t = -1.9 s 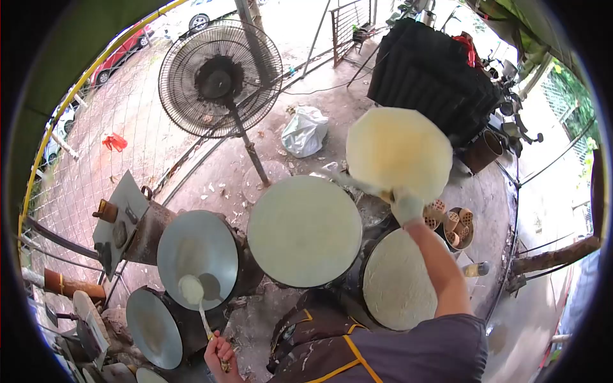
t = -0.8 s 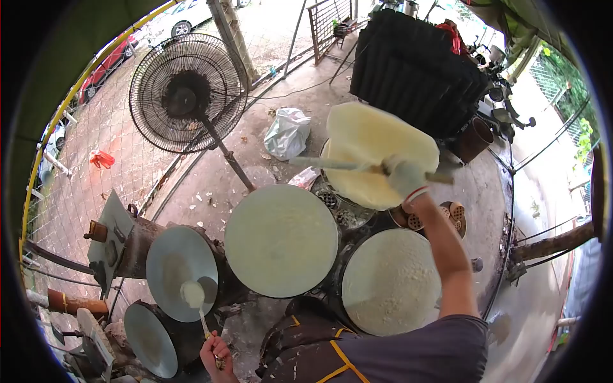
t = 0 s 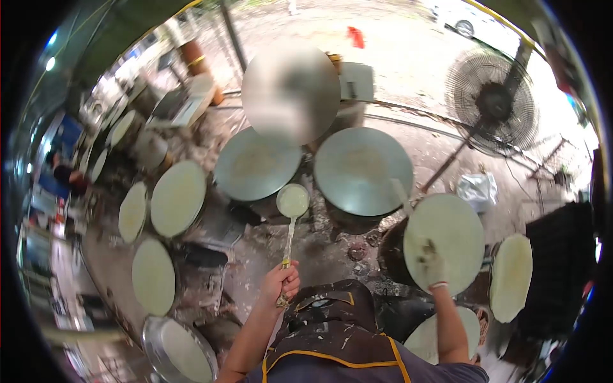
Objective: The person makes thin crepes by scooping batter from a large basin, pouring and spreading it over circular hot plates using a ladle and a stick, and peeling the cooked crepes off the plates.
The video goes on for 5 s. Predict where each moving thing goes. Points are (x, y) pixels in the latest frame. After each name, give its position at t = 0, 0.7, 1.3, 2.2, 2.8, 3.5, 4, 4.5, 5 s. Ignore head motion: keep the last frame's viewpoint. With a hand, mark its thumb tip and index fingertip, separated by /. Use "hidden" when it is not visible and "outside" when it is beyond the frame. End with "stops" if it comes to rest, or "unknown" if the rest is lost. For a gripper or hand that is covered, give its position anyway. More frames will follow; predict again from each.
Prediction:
long-handled metal ladle: (291, 230) (204, 306) (218, 303) (215, 297) (211, 298) (176, 335) outside (179, 377) (168, 367)
long wooden-handled spreading blade: (418, 230) (217, 329) (228, 316) (224, 310) (221, 312) (188, 345) (173, 341) (178, 357) (165, 342)
left hand: (291, 267)/(295, 263) (213, 322)/(218, 322) (224, 315)/(228, 312) (221, 308)/(225, 306) (218, 307)/(222, 306) (189, 340)/(194, 340) outside (189, 381)/(191, 381) (177, 371)/(179, 372)
right hand: (429, 249)/(428, 242) (253, 278)/(254, 279) (284, 212)/(281, 214) (280, 215)/(278, 215) (287, 213)/(284, 214) (190, 344)/(191, 339) (171, 337)/(173, 334) (177, 356)/(182, 355) (165, 341)/(168, 337)

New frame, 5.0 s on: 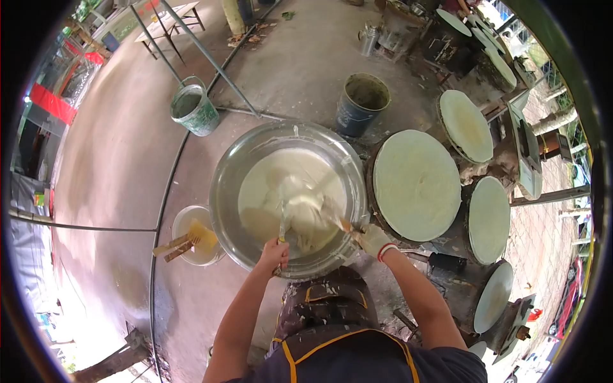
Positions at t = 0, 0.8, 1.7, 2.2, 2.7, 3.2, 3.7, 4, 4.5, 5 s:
long-handled metal ladle: (284, 215) (260, 77) (470, 367) outside (473, 376) (484, 366) (489, 356) (491, 353) (501, 351) (498, 350)
long wooden-handled spreading blade: (345, 225) (360, 177) (435, 382) outside outside (453, 379) (455, 382) (467, 377) outside (469, 377)
left hand: (288, 244)/(285, 244) (267, 190)/(265, 190) (457, 373)/(457, 374) outside (472, 366)/(474, 366) (482, 357)/(485, 356) (494, 338)/(495, 345) (495, 336)/(497, 341) (493, 351)/(492, 350) (485, 357)/(486, 355)
right hand: (353, 233)/(356, 233) (368, 205)/(359, 201) outside outside outside (452, 379)/(449, 379) (455, 382)/(452, 380) (462, 381)/(461, 378) outside outside/(462, 381)

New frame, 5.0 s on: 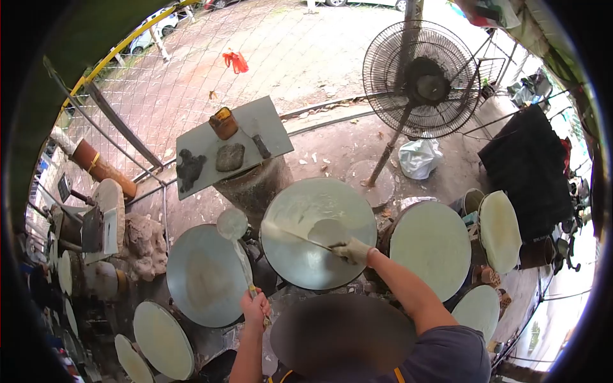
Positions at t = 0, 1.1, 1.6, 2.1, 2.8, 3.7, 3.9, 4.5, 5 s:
long-handled metal ladle: (240, 255) (293, 300) (291, 303) (233, 298) (172, 346) (290, 358) (308, 356) (298, 338) (287, 339)
long wooden-handled spreading blade: (321, 245) (334, 260) (362, 245) (293, 302) (289, 306) (362, 292) (364, 289) (377, 254) (359, 271)
left hand: (262, 296)/(259, 292) (304, 347)/(296, 338) (298, 349)/(291, 341) (246, 355)/(244, 348) (194, 381)/(195, 374) outside outside/(325, 382) (307, 375)/(306, 367) (287, 367)/(290, 363)
right hand: (335, 252)/(332, 252) (350, 262)/(348, 264) (365, 251)/(361, 248) (302, 314)/(298, 308) (289, 318)/(295, 313) (365, 308)/(366, 305) (370, 302)/(371, 298) (378, 262)/(380, 255) (359, 284)/(357, 276)

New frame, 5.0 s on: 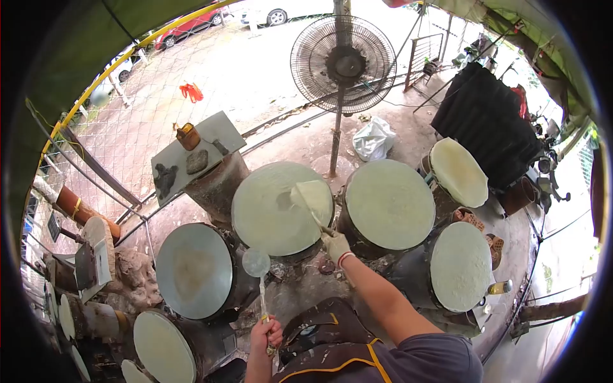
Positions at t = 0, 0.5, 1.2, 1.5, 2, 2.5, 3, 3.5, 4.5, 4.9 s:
long-handled metal ladle: (262, 290) (274, 282) (274, 255) (281, 240) (267, 266) (181, 275) (182, 255) (160, 264) (152, 301) (157, 315)
long wooden-handled spreading blade: (320, 225) (324, 220) (323, 225) (311, 249) (337, 239) (283, 258) (223, 264) (195, 263) (187, 265) (193, 253)
left hand: (270, 321)/(272, 317) (281, 310)/(285, 307) (293, 282)/(289, 282) (302, 260)/(299, 262) (281, 290)/(280, 288) (217, 309)/(212, 307) (195, 284)/(188, 278) (172, 294)/(165, 285) (161, 333)/(154, 321) (174, 349)/(164, 339)
right hand: (323, 235)/(321, 232) (327, 227)/(325, 223) (335, 225)/(330, 227) (319, 257)/(317, 259) (338, 251)/(335, 247) (290, 266)/(283, 258) (226, 273)/(228, 264) (198, 271)/(204, 268) (188, 265)/(192, 262) (198, 265)/(199, 262)

